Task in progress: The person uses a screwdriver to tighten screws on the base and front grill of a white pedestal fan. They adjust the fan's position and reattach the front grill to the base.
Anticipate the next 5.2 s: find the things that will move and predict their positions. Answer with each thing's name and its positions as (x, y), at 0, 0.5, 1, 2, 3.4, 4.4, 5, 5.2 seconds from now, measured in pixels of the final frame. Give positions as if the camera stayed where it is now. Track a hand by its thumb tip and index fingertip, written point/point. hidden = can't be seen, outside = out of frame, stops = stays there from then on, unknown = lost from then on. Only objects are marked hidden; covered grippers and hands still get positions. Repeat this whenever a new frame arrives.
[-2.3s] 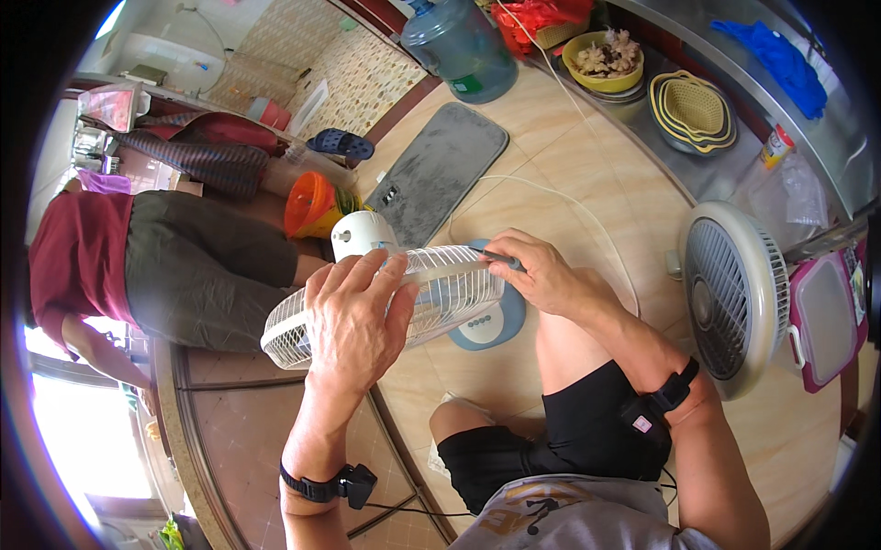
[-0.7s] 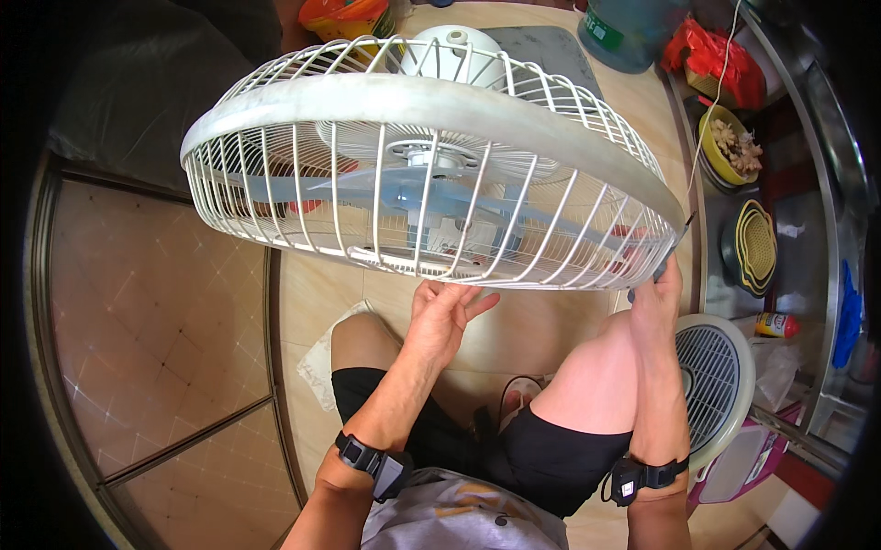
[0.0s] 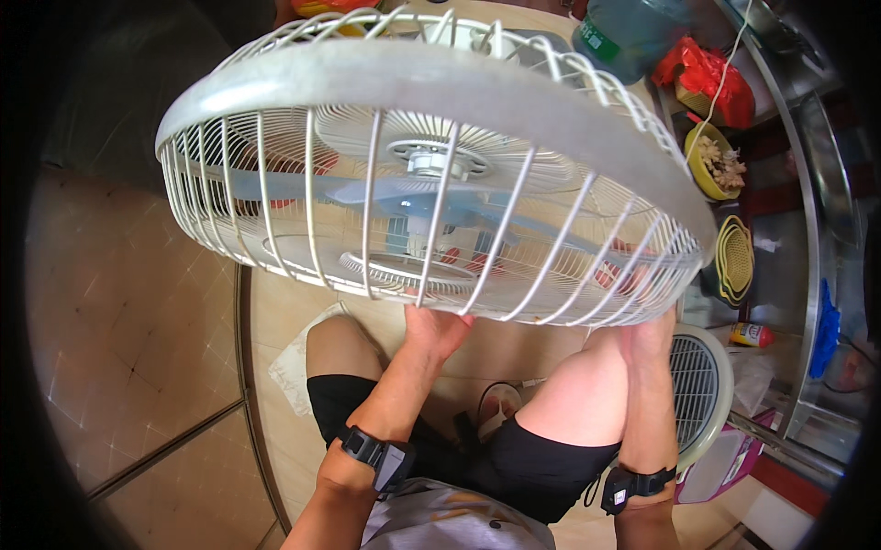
white pedestal fan: (429, 186) (436, 172) (434, 173) (439, 163) (462, 154) (473, 164) (478, 166) (482, 176)
gray-handled screwdriver: (692, 270) (721, 271) (671, 285) (641, 292) (629, 279) stops
left hand: (418, 265)/(459, 250) (207, 239)/(237, 217) (206, 184)/(241, 152) (206, 179)/(259, 155) (254, 176)/(314, 161) (294, 196)/(353, 181) (305, 202)/(348, 190) (304, 205)/(345, 190)
right hand: (638, 272)/(636, 256) (680, 253)/(679, 224) (652, 262)/(647, 241) (654, 251)/(630, 235) (668, 234)/(619, 231) (662, 231)/(625, 231) stops

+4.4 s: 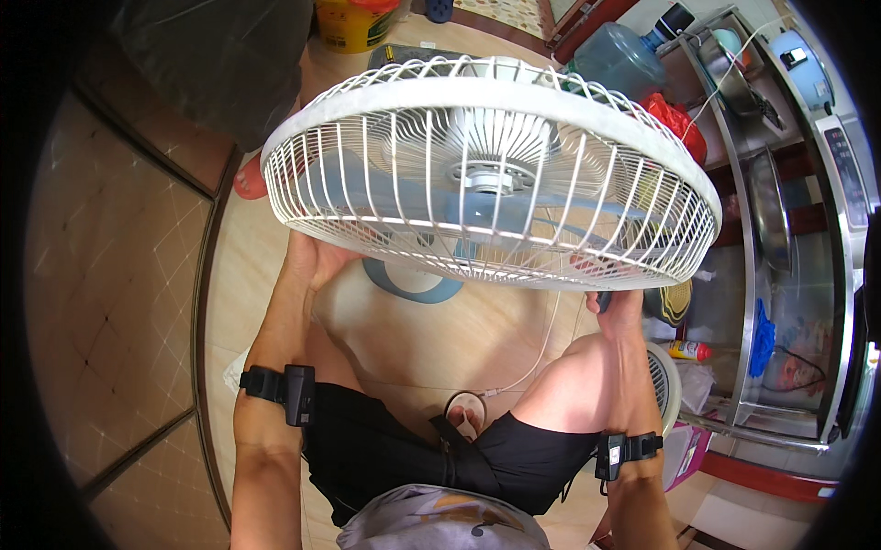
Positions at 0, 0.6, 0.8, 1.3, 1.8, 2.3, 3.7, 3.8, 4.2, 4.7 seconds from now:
white pedestal fan: (485, 186) (486, 188) (488, 198) (487, 203) (486, 191) (486, 199) (481, 205) (481, 202) (486, 200) (491, 194)
left hand: (299, 187)/(354, 183) (306, 196)/(346, 191) (303, 198)/(343, 191) (300, 204)/(344, 200) (303, 197)/(345, 190) (297, 184)/(334, 186) stops
right hand: (630, 258)/(597, 257) (628, 257)/(599, 254) (628, 257)/(596, 251) (627, 255)/(596, 244) (632, 257)/(602, 255) (629, 253)/(588, 244) (611, 261)/(596, 259) (611, 258)/(595, 258) (621, 256)/(604, 253) (627, 255)/(607, 251)

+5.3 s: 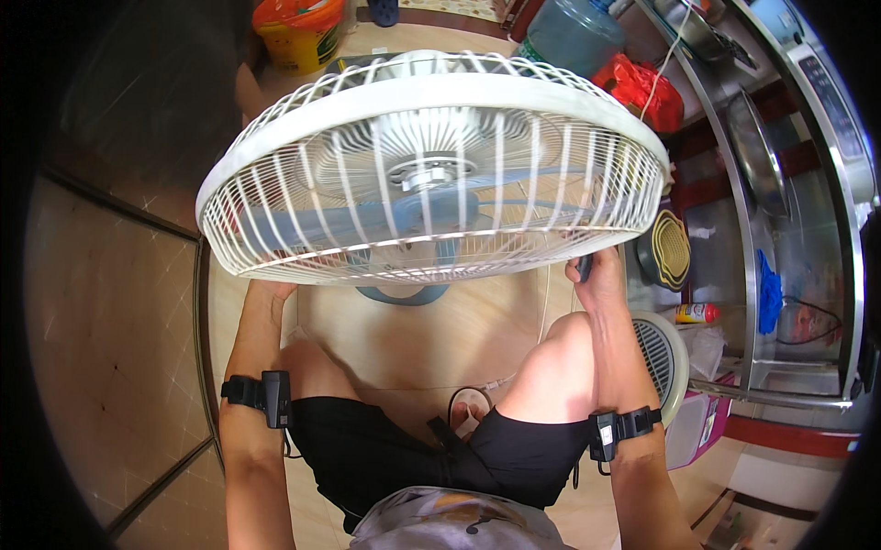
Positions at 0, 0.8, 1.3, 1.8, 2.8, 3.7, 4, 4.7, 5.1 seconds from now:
white pedestal fan: (429, 181) (406, 177) (388, 188) (380, 190) (478, 208) (474, 199) (448, 195) (359, 195) (398, 194)
gray-handled screwdriver: (585, 264) (595, 258) (582, 249) (559, 237) (545, 215) (540, 213) (523, 209) (524, 258) (534, 293)
left hand: (258, 217)/(300, 211) (265, 215)/(292, 209) (256, 227)/(282, 222) (529, 385)/(545, 368) (564, 260)/(623, 203) (549, 261)/(587, 217) (528, 261)/(572, 213) (506, 364)/(506, 336) (467, 287)/(461, 258)
right hand: (594, 228)/(576, 229) (579, 225)/(567, 221) (549, 240)/(543, 220) (522, 240)/(523, 228) (517, 242)/(517, 223) (520, 235)/(517, 219) (505, 235)/(504, 216) (497, 256)/(493, 240) (517, 268)/(511, 257)

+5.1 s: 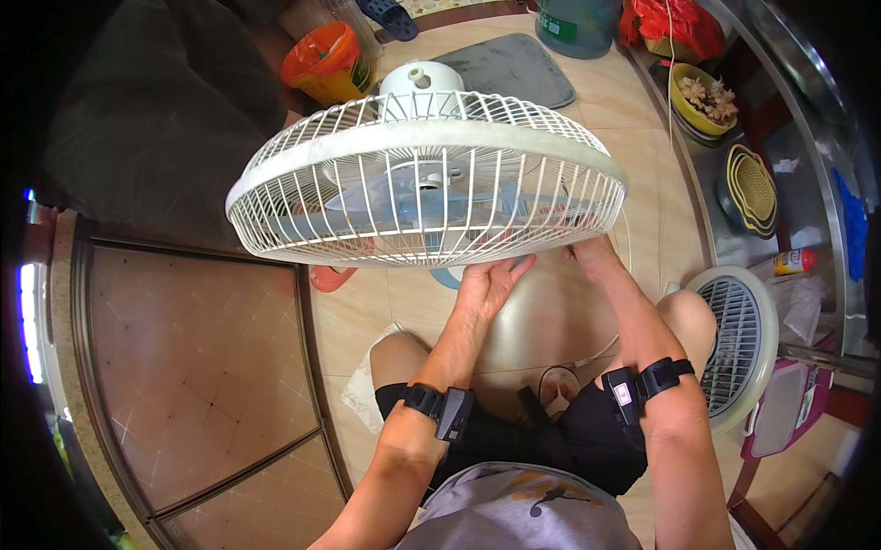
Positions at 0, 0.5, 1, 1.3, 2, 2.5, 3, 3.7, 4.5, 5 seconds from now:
white pedestal fan: (424, 181) (436, 178) (440, 171) (434, 175) (447, 152) (480, 137) (487, 130) (486, 129) (494, 132) (498, 134)
gray-handled screwdriver: (570, 247) (567, 253) (550, 312) (532, 334) stops
left hand: (504, 252)/(502, 227) (500, 244)/(502, 227) (468, 233)/(476, 222) (461, 229)/(469, 221) (439, 233)/(443, 223) (452, 225)/(453, 211) (454, 224)/(456, 209) (449, 221)/(451, 212) (456, 226)/(460, 213) (456, 229)/(473, 217)
right hand: (560, 228)/(551, 218) (560, 233)/(557, 237) (551, 328)/(552, 328) (567, 240)/(566, 234) (559, 209)/(550, 201) (558, 200)/(554, 190) (555, 200)/(551, 187) (573, 205)/(571, 191) (575, 199)/(575, 187) (575, 200)/(575, 185)

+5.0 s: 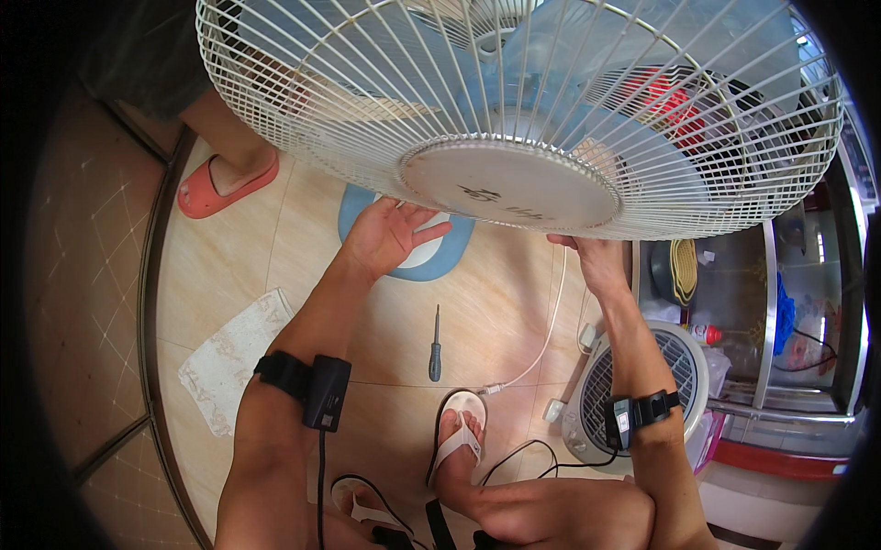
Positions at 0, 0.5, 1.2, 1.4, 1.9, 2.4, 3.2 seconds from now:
right hand: (573, 210)/(566, 195) (570, 211)/(564, 197) (562, 205)/(555, 192) (561, 201)/(554, 190) (561, 204)/(551, 190) (559, 206)/(538, 196) (561, 204)/(545, 193)

